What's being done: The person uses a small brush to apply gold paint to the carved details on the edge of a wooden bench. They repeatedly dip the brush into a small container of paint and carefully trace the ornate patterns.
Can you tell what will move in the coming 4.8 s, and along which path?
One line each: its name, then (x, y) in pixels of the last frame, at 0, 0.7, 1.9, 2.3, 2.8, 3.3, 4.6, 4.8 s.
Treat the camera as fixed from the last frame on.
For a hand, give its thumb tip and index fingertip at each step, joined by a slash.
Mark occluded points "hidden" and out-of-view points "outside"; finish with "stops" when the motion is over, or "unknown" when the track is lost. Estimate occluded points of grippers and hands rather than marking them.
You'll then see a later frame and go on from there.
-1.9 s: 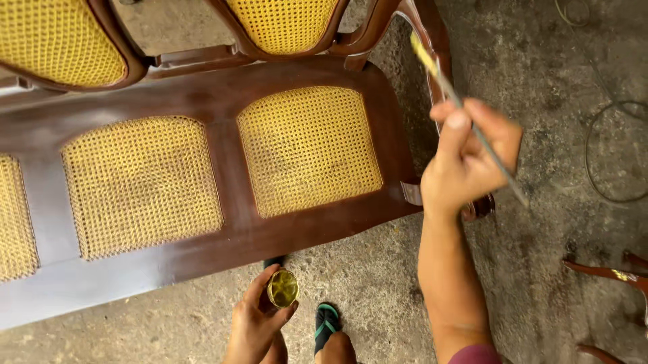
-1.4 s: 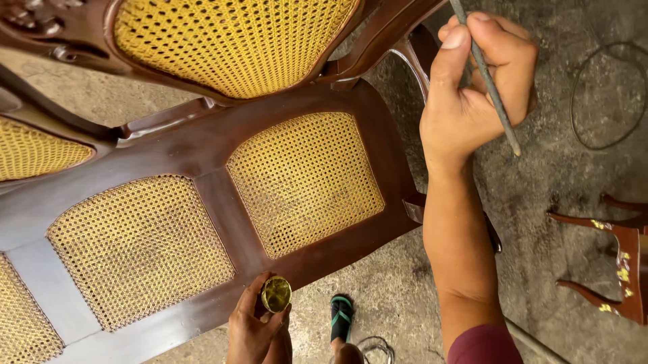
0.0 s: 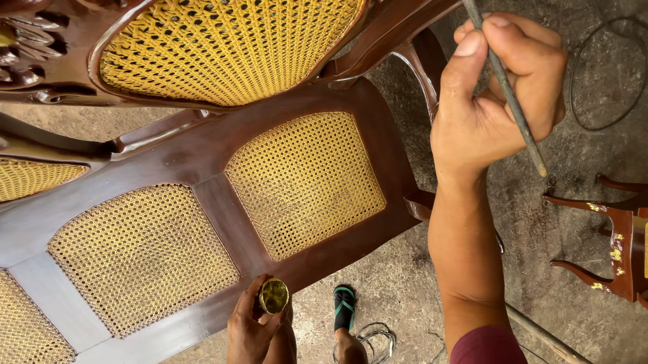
thin gray paintbrush: (505, 85) (530, 117) (469, 132) (470, 132) (479, 132) (479, 132) (410, 320) (399, 332)
small gold paint container: (273, 296) (274, 293) (288, 306) (287, 305) (288, 304) (292, 303) (339, 323) (342, 319)
left hand: (285, 308)/(263, 275) (285, 306)/(265, 274) (300, 317)/(280, 286) (298, 318)/(279, 286) (298, 316)/(279, 285) (303, 315)/(285, 285) (345, 333)/(338, 309) (344, 329)/(342, 308)
right hand: (480, 21)/(495, 21) (529, 113)/(543, 111) (460, 80)/(470, 84) (463, 80)/(473, 85) (473, 75)/(481, 82) (470, 81)/(479, 89) (405, 318)/(408, 314) (397, 332)/(398, 328)

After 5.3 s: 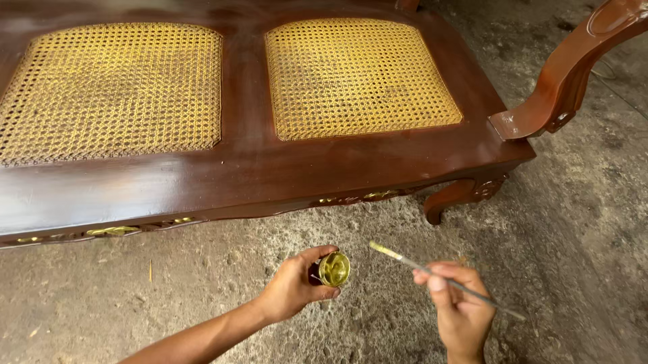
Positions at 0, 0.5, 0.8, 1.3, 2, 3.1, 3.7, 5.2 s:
thin gray paintbrush: (448, 281) (400, 295) (393, 293) (412, 276) (431, 245) (411, 219) (412, 218) (387, 284)
small gold paint container: (331, 269) (336, 263) (337, 263) (335, 262) (335, 253) (324, 258) (325, 256) (329, 261)
left hand: (334, 293)/(334, 249) (336, 281)/(337, 240) (338, 281)/(339, 241) (337, 279)/(336, 238) (344, 274)/(331, 231) (333, 279)/(321, 236) (334, 278)/(323, 235) (330, 278)/(329, 238)
right hand: (432, 277)/(432, 270) (382, 285)/(389, 281) (371, 281)/(378, 277) (399, 272)/(401, 269) (435, 247)/(437, 244) (410, 224)/(417, 221) (410, 222)/(419, 221) (363, 274)/(369, 270)

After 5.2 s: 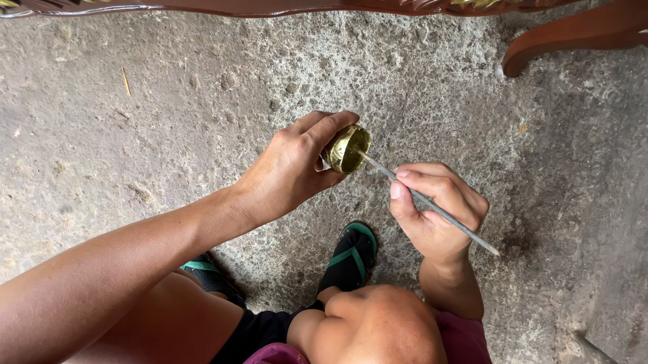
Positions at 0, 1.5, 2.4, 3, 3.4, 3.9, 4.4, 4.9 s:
thin gray paintbrush: (427, 202) (523, 107) (531, 93) (523, 93) (524, 91) (516, 114) (487, 105) (480, 103)
left hand: (343, 171)/(355, 114) (353, 168)/(362, 107) (351, 170)/(361, 110) (350, 172)/(359, 111) (351, 171)/(361, 110) (349, 170)/(358, 112) (359, 175)/(361, 112) (361, 177)/(362, 116)
right hand: (394, 180)/(405, 177) (518, 95)/(530, 92) (519, 69)/(528, 69) (508, 64)/(516, 68) (509, 59)/(516, 62) (513, 96)/(522, 93) (477, 102)/(495, 102) (470, 95)/(488, 95)

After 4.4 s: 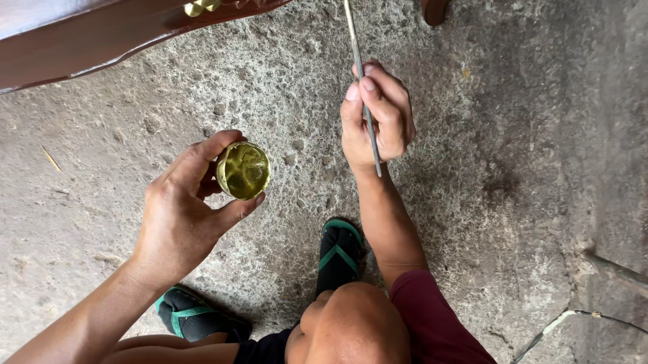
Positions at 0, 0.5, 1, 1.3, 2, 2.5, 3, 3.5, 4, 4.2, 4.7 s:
thin gray paintbrush: (362, 86) (359, 85) (360, 87) (358, 87) (357, 85) (360, 85) (354, 83) (357, 86) (352, 87) (382, 138) (330, 242)
right hand: (354, 86)/(366, 82) (348, 80)/(360, 75) (348, 78)/(360, 75) (347, 80)/(358, 77) (346, 80)/(357, 75) (348, 73)/(358, 70) (345, 71)/(357, 67) (347, 75)/(355, 73) (345, 82)/(352, 81) (378, 151)/(390, 143) (304, 220)/(312, 219)

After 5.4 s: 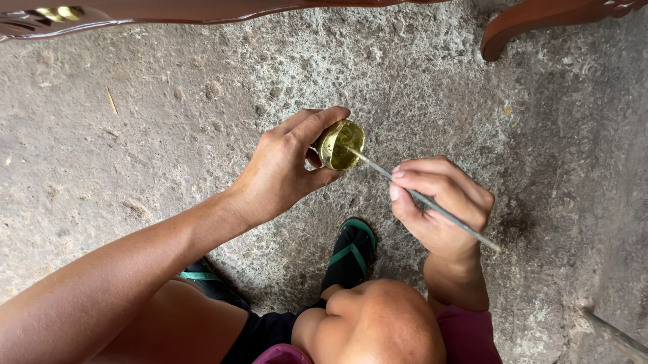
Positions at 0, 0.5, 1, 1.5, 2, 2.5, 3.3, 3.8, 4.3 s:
thin gray paintbrush: (421, 198) (454, 163) (501, 109) (496, 91) (494, 91) (470, 88) (471, 83) (482, 88) (477, 82)
left hand: (338, 172)/(346, 111) (342, 172)/(345, 109) (343, 167)/(340, 108) (339, 164)/(334, 108) (340, 165)/(337, 106) (341, 165)/(338, 105) (342, 165)/(336, 102) (343, 165)/(338, 103) (345, 167)/(340, 105)
right hand: (394, 179)/(402, 177) (461, 162)/(460, 156) (497, 112)/(506, 111) (487, 90)/(503, 92) (483, 88)/(500, 89) (461, 90)/(480, 90) (461, 87)/(478, 89) (467, 91)/(487, 92) (463, 85)/(484, 87)

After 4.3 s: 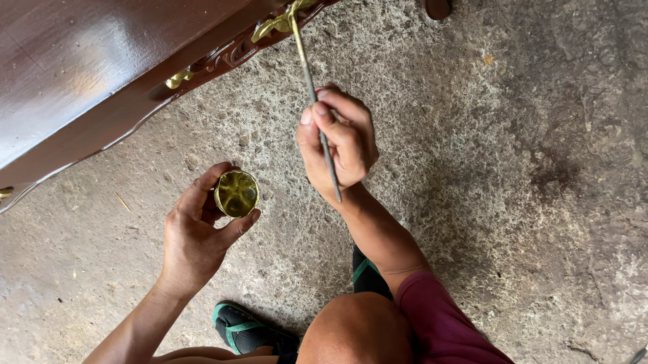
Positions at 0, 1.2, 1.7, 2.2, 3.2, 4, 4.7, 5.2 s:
thin gray paintbrush: (315, 103) (353, 148) (312, 219) (308, 212) (386, 122) (357, 88) (382, 74) (380, 64)
small gold paint container: (236, 193) (234, 191) (247, 185) (242, 187) (240, 183) (241, 181) (236, 184) (236, 184)
left hand: (255, 215)/(228, 165) (251, 208)/(226, 163) (259, 204)/(232, 156) stops
right hand: (308, 110)/(319, 108) (343, 157)/(354, 148) (282, 206)/(284, 201) (281, 201)/(283, 197) (386, 127)/(393, 119) (358, 97)/(367, 93) (397, 75)/(391, 81) (395, 63)/(385, 75)

